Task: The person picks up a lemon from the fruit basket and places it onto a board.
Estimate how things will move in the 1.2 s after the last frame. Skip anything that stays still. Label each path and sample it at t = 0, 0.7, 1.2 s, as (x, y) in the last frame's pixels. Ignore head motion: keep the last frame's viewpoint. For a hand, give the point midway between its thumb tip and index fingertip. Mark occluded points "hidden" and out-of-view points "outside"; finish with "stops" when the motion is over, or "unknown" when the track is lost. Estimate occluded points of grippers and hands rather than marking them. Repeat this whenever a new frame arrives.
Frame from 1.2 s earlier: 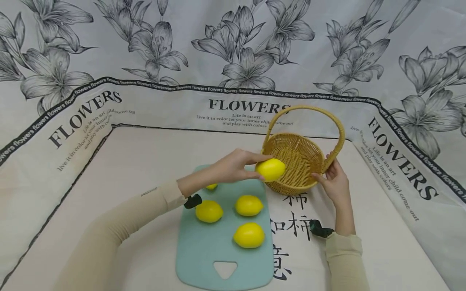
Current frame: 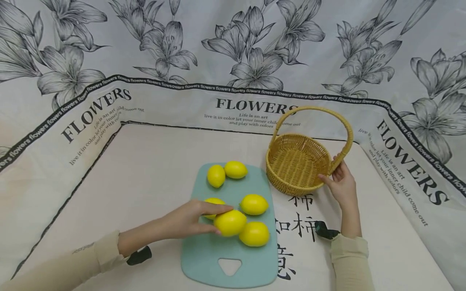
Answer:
yellow lemon: (231, 223) (214, 234) (213, 233)
left hand: (235, 220) (220, 231) (218, 231)

